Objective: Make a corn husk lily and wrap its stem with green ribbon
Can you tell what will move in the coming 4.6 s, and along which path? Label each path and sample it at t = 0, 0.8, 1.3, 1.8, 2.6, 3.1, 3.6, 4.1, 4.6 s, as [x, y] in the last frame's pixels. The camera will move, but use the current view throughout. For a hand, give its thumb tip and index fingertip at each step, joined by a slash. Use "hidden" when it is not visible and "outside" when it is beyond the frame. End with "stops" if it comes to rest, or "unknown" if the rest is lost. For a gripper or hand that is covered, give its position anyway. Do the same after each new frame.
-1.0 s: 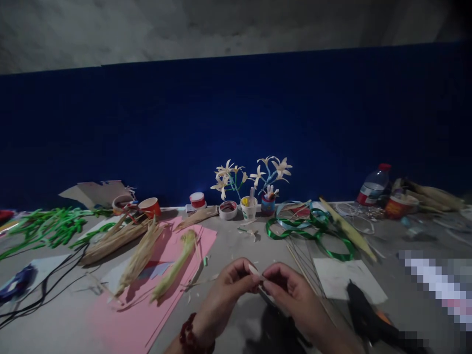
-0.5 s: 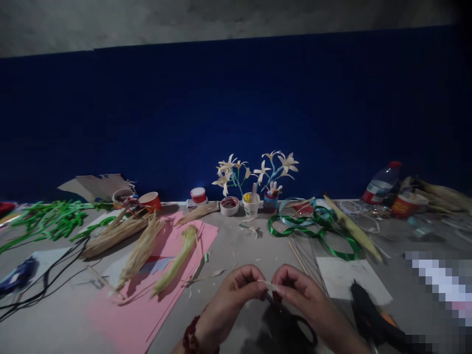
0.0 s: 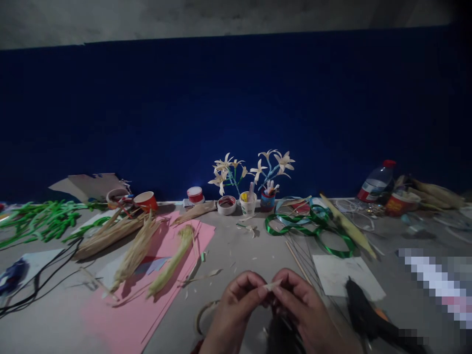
small corn husk petal: [271, 286] [271, 293] [267, 294] [267, 299] [271, 299] [272, 298] [274, 297] [273, 300] [268, 302]
left hand: [266, 290]/[264, 296] [263, 295]/[261, 303] [263, 296]/[263, 306] [258, 299]/[262, 311] [258, 295]/[261, 304] [262, 296]/[266, 307] [260, 298]/[268, 308] [258, 307]/[265, 318] [258, 306]/[264, 321]
right hand: [275, 289]/[279, 295] [281, 292]/[278, 286] [274, 295]/[270, 297] [273, 300]/[271, 313] [277, 300]/[278, 314] [278, 300]/[279, 312] [279, 299]/[277, 308] [284, 298]/[282, 306] [275, 301]/[270, 309]

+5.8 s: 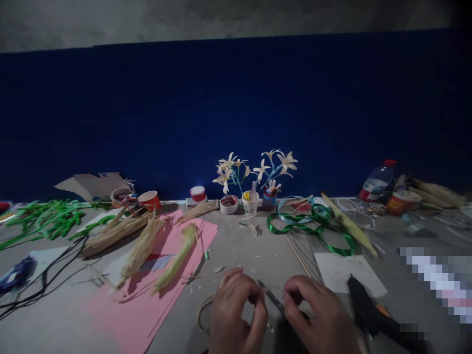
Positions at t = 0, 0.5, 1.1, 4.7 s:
small corn husk petal: [270, 303] [267, 309] [254, 239] [255, 250]
thin curved corn husk strip: [200, 310] [200, 310] hidden [276, 302]
left hand: [253, 296]/[260, 308] [263, 304]/[263, 313] [230, 271]/[229, 286] [274, 321]/[273, 328]
right hand: [290, 294]/[288, 305] [279, 318]/[272, 327] [250, 231]/[249, 227] [267, 283]/[274, 285]

